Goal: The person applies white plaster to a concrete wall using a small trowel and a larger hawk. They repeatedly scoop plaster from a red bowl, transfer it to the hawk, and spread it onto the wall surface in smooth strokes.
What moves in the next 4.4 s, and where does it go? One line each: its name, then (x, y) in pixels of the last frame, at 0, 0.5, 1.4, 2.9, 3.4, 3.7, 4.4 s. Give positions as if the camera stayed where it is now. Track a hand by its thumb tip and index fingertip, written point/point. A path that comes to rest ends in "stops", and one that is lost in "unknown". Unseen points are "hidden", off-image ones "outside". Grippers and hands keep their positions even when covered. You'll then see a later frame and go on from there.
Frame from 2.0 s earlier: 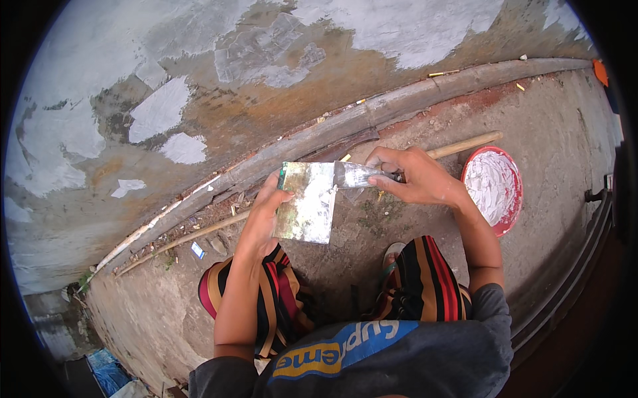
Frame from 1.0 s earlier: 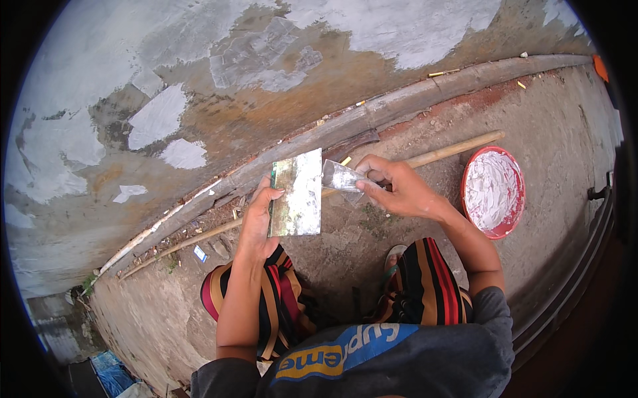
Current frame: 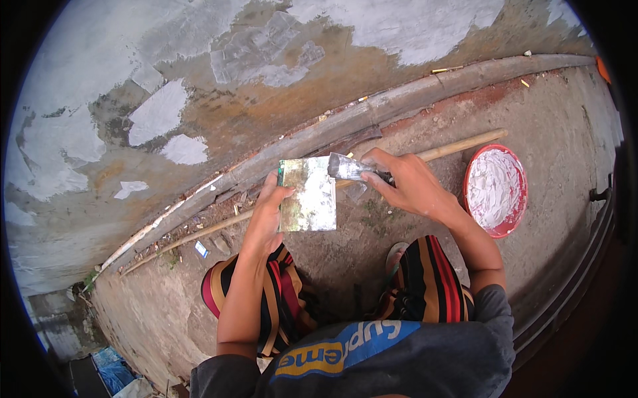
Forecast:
narrow putty knife with yellow wooden handle: (371, 173) (371, 186) (368, 166) (464, 179) (501, 202) (499, 198) (483, 194)
wide rectangular metal scraper (hawk): (307, 194) (306, 188) (309, 185) (315, 190) (304, 203) (284, 204) (294, 202)
left hand: (289, 188)/(284, 169) (289, 186)/(282, 168) (300, 181)/(287, 158) (305, 185)/(304, 175) (296, 200)/(299, 195) (281, 198)/(288, 192) (289, 197)/(292, 191)
right hand: (369, 178)/(370, 162) (368, 185)/(367, 172) (383, 176)/(364, 160) (465, 196)/(465, 173) (506, 207)/(505, 199) (503, 208)/(504, 198) (482, 201)/(483, 190)

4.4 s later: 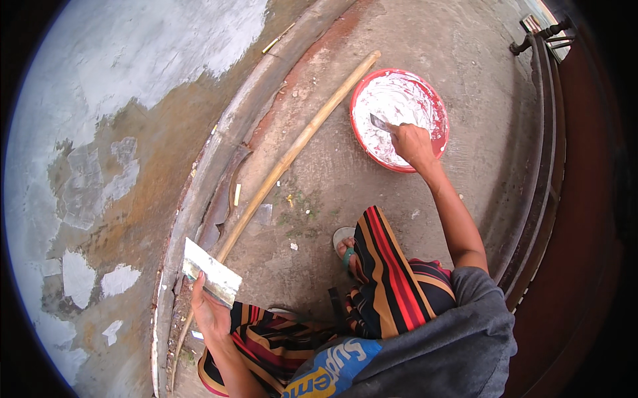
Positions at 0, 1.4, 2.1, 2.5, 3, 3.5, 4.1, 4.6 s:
narrow putty knife with yellow wooden handle: (392, 129) (390, 136) (214, 124) (167, 126) (174, 141) (171, 145) (167, 147) (162, 141)
wide rectangular metal scraper (hawk): (210, 273) (216, 271) (180, 282) (186, 301) (188, 311) stops
left hand: (201, 274)/(204, 263) (204, 272)/(209, 261) (168, 290)/(172, 274) (174, 309)/(177, 293) (177, 319)/(176, 303) (180, 315)/(182, 300) stops
right hand: (395, 136)/(389, 125) (394, 136)/(391, 128) (226, 132)/(214, 114) (178, 149)/(167, 118) (183, 160)/(171, 129) (177, 163)/(167, 130) (172, 169)/(164, 134) (166, 160)/(159, 124)

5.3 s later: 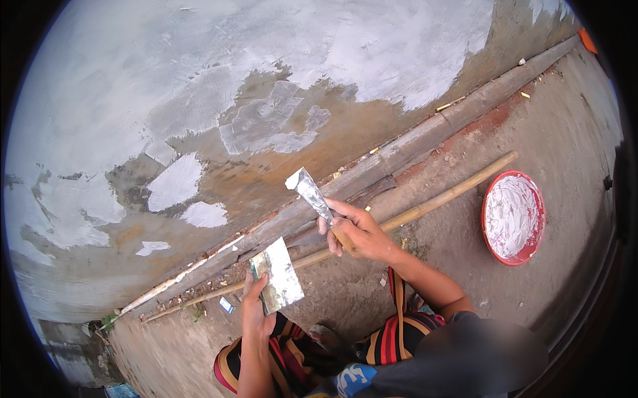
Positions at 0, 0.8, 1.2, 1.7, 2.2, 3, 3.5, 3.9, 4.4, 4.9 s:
narrow putty knife with yellow wooden handle: (324, 211) (393, 166) (382, 155) (347, 145) (390, 160) (381, 147) (378, 145) (382, 150) (362, 155) (321, 171)
wide rectangular metal scraper (hawk): (276, 276) (287, 273) (290, 271) (286, 274) (300, 264) (312, 268) (311, 271) stops
left hand: (264, 276)/(264, 262) (277, 275)/(278, 262) (281, 273)/(280, 259) (277, 274)/(278, 262) (289, 265)/(278, 252) (304, 269)/(292, 253) (303, 273)/(290, 257) (301, 273)/(291, 258) (298, 278)/(283, 263) (298, 274)/(290, 257)
right hand: (333, 221)/(317, 197) (395, 168)/(386, 159) (380, 157)/(380, 143) (336, 154)/(359, 138) (388, 160)/(388, 141) (378, 150)/(382, 131) (374, 149)/(381, 132) (374, 156)/(379, 140) (354, 160)/(366, 135) (316, 176)/(334, 146)

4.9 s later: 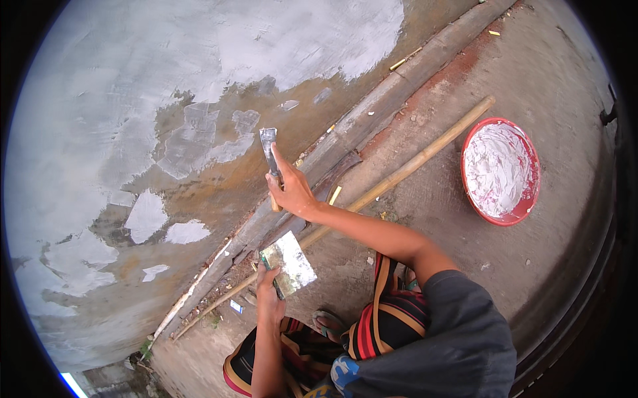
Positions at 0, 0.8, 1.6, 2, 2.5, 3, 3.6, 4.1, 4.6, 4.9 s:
narrow putty knife with yellow wooden handle: (273, 166) (281, 159) (297, 140) (303, 136) (310, 134) (307, 126) (319, 121) (323, 122) (326, 126) (300, 147)
right hand: (270, 171)/(280, 138) (277, 165)/(282, 133) (298, 158)/(289, 125) (307, 150)/(296, 122) (311, 152)/(302, 121) (303, 135)/(308, 102) (315, 130)/(311, 101) (315, 131)/(316, 104) (319, 134)/(322, 106) (299, 145)/(301, 116)

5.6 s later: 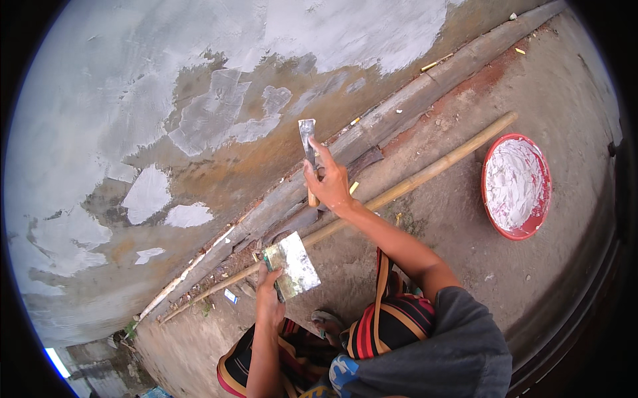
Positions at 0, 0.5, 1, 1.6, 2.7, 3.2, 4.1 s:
narrow putty knife with yellow wooden handle: (310, 160) (296, 223) (305, 247) (335, 248) (354, 203) (341, 232) (369, 250)
wide rectangular metal scraper (hawk): (290, 266) (273, 259) (269, 259) (284, 258) (284, 258) (289, 262) (316, 287)
left hand: (279, 271)/(273, 255) (261, 259)/(261, 241) (257, 264)/(259, 242) (271, 260)/(271, 238) (272, 257)/(273, 239) (278, 260)/(282, 244) (307, 281)/(307, 256)
right hand: (306, 164)/(311, 138) (308, 229)/(283, 212) (320, 256)/(291, 248) (351, 254)/(322, 251) (357, 215)/(347, 197) (350, 237)/(339, 236) (368, 249)/(375, 243)

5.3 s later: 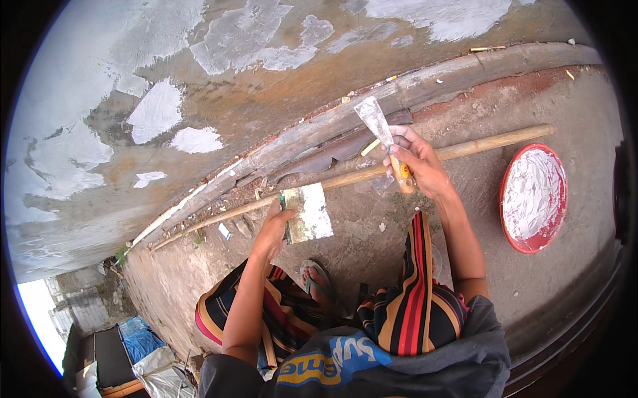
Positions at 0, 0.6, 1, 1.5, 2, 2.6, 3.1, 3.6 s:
narrow putty knife with yellow wooden handle: (389, 143) (395, 96) (334, 112) (298, 123) (279, 89) (294, 91) (291, 96) (271, 103)
wide rectangular metal scraper (hawk): (306, 213) (255, 202) (244, 208) (192, 249) (209, 240) (213, 236) (213, 241) (211, 246)
left hand: (294, 212)/(282, 198) (241, 214)/(255, 199) (227, 212)/(244, 196) (173, 260)/(181, 238) (186, 251)/(200, 228) (190, 248)/(208, 224) (190, 253)/(207, 229) (190, 259)/(205, 235)
right hand: (391, 147)/(384, 134) (400, 100)/(394, 72) (333, 109)/(334, 76) (286, 129)/(305, 98) (265, 101)/(286, 71) (285, 99)/(301, 66) (277, 104)/(292, 71) (261, 108)/(276, 75)

